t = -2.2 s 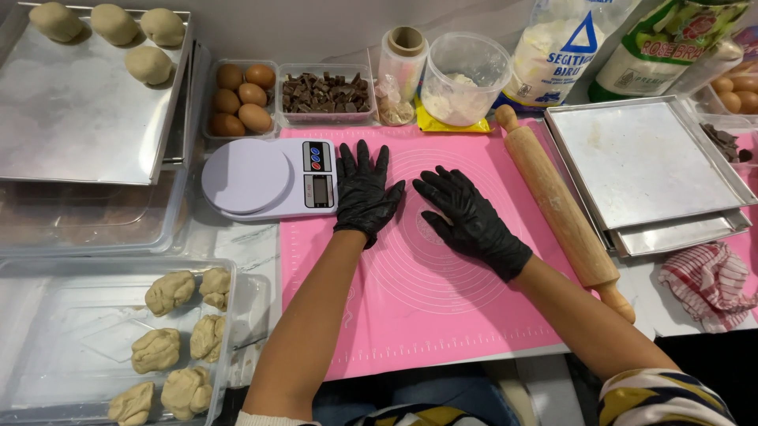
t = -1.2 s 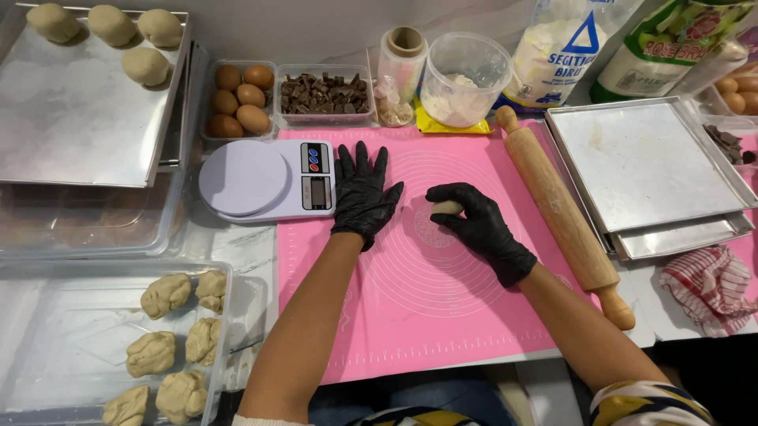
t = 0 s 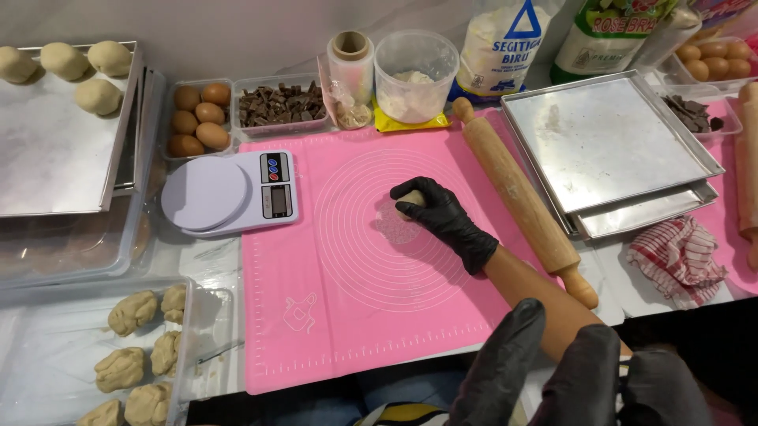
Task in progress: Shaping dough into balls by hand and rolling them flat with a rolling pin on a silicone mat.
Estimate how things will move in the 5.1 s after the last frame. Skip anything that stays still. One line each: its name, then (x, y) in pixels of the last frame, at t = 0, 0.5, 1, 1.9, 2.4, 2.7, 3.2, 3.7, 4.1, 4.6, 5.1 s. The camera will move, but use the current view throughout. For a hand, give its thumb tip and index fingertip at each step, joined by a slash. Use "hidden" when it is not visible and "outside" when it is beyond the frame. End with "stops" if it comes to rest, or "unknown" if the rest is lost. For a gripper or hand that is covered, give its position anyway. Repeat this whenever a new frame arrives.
small piece of pale dough: (411, 204) (410, 202) (406, 208) (394, 213) (377, 218) (385, 218) (397, 220) (391, 228) (391, 228) (391, 228) (397, 223)
wooden rolling pin: (519, 193) (519, 193) (519, 193) (519, 193) (519, 193) (519, 193) (514, 193) (515, 197) (434, 219) (400, 212) (400, 206)
left hand: (366, 176)/(380, 149) (309, 241)/(319, 205) unknown
right hand: (390, 209)/(392, 192) (388, 208)/(390, 191) (392, 219)/(387, 193) (382, 225)/(376, 201) (385, 235)/(376, 205) (409, 236)/(397, 194) (527, 248)/(548, 226) (524, 267)/(561, 245) (501, 267)/(501, 212) (446, 220)/(436, 188) (447, 174)/(457, 189)

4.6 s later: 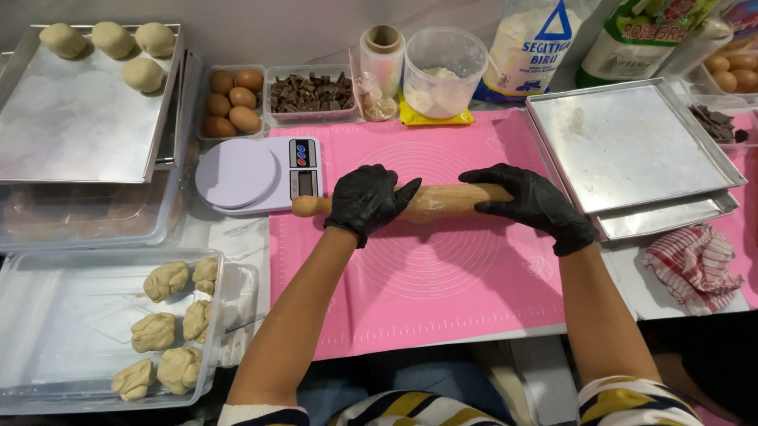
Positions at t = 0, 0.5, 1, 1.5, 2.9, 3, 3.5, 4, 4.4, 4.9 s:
wooden rolling pin: (426, 200) (424, 195) (425, 203) (426, 227) (429, 186) (427, 187) (440, 225) (428, 189) (433, 205) (436, 224)
left hand: (421, 187)/(388, 189) (416, 175)/(387, 177) (415, 190)/(389, 188) (422, 255)/(413, 202) (418, 170)/(397, 166) (416, 169)/(398, 162) (424, 227)/(417, 187) (408, 163)/(404, 140) (412, 190)/(404, 158) (421, 225)/(420, 185)
right hand: (474, 209)/(465, 177) (474, 166)/(482, 183) (473, 173)/(483, 180) (480, 200)/(478, 194) (471, 143)/(481, 163) (470, 144)/(481, 161) (496, 202)/(500, 197) (464, 142)/(477, 159) (473, 171)/(479, 182) (492, 210)/(482, 198)

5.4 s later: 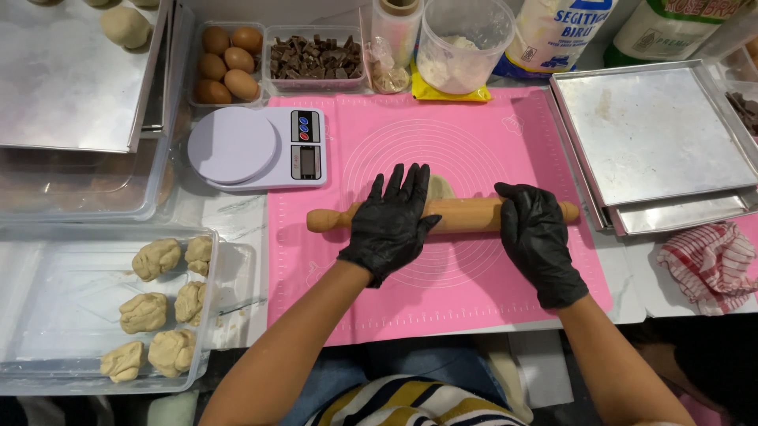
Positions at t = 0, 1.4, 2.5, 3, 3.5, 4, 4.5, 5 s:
small piece of pale dough: (432, 195) (429, 206) (430, 205) (427, 201) (430, 208) (427, 206) (431, 210) (426, 203)
wooden rolling pin: (445, 215) (451, 261) (450, 240) (437, 214) (425, 188) (442, 235) (426, 189) (435, 213)
left hand: (436, 217)/(428, 166) (441, 191)/(434, 151) (426, 240)/(400, 238) (418, 202)/(396, 192) (408, 161)/(391, 132) (430, 237)/(425, 192) (392, 152)/(393, 119) (407, 200)/(398, 155)
right hand: (506, 206)/(500, 190) (504, 267)/(518, 245) (479, 253)/(484, 208) (465, 224)/(471, 188) (446, 148)/(451, 139) (471, 234)/(477, 185) (438, 155)/(436, 128) (463, 190)/(452, 162)

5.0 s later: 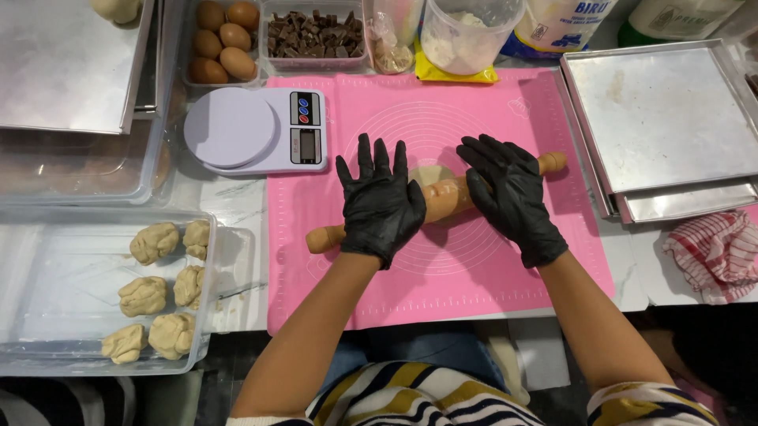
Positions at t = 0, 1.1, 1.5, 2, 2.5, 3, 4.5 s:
wooden rolling pin: (439, 200) (436, 186) (447, 210) (466, 253) (468, 250) (468, 249) (432, 168)
left hand: (412, 186)/(403, 140) (402, 167)/(398, 139) (431, 215)/(425, 165) (445, 185)/(443, 144) (450, 188)/(447, 179) (416, 168)/(411, 156) (387, 199)/(390, 159)
right hand: (470, 176)/(458, 147) (448, 145)/(440, 121) (478, 187)/(466, 152) (498, 259)/(516, 218) (503, 256)/(520, 217) (504, 256)/(521, 218) (457, 154)/(452, 136)

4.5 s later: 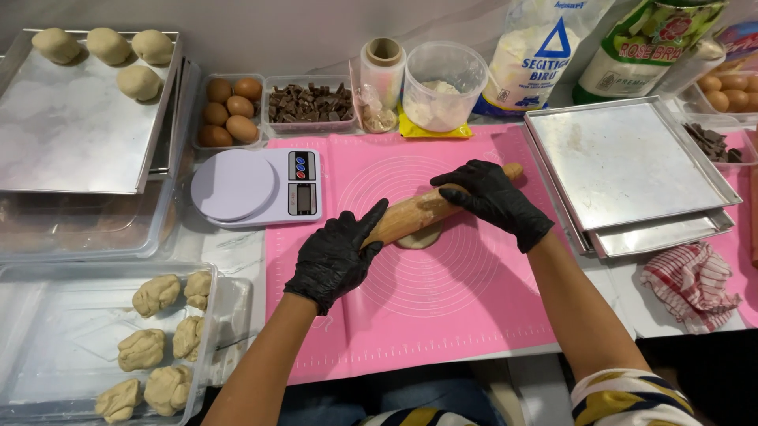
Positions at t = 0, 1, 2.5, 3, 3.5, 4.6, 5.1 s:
wooden rolling pin: (418, 214) (416, 216) (412, 214) (432, 239) (417, 220) (427, 230) (450, 271)
left hand: (378, 244)/(380, 207) (386, 255)/(372, 202) (395, 260)/(362, 198) (428, 325)/(399, 251) (406, 274)/(371, 203) (417, 300)/(392, 226) (435, 358)/(425, 284)
right hand: (440, 200)/(435, 185) (436, 176)/(443, 179) (427, 168)/(415, 146) (465, 206)/(451, 182) (428, 176)/(421, 150) (437, 194)/(422, 186) (483, 269)/(476, 241)

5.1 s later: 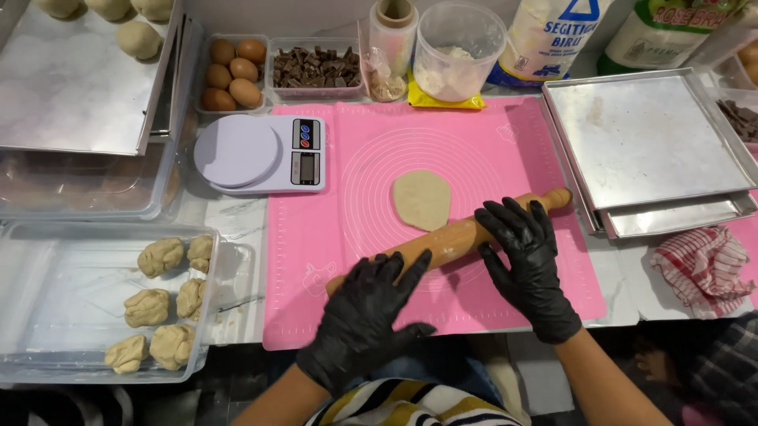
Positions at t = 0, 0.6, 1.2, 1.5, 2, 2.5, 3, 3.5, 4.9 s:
small piece of pale dough: (422, 199) (419, 200) (435, 190) (424, 203) (426, 202) (425, 205) (423, 202) (421, 202) (430, 207)
wooden rolling pin: (452, 241) (461, 258) (461, 258) (452, 254) (437, 196) (428, 196) (434, 207) (435, 229) (434, 205)
left hand: (431, 325)/(425, 252) (428, 184)/(408, 164) (423, 174)/(408, 154) (416, 257)/(402, 228) (383, 235)/(397, 180) (421, 171)/(408, 145) (421, 190)/(407, 151) (435, 229)/(424, 184) (432, 185)/(419, 152)
right hand: (485, 241)/(479, 212) (493, 250)/(500, 249) (493, 250)/(497, 243) (471, 271)/(479, 222) (458, 215)/(461, 169) (436, 153)/(447, 154) (431, 174)/(434, 140) (448, 205)/(443, 174) (442, 166)/(456, 174)

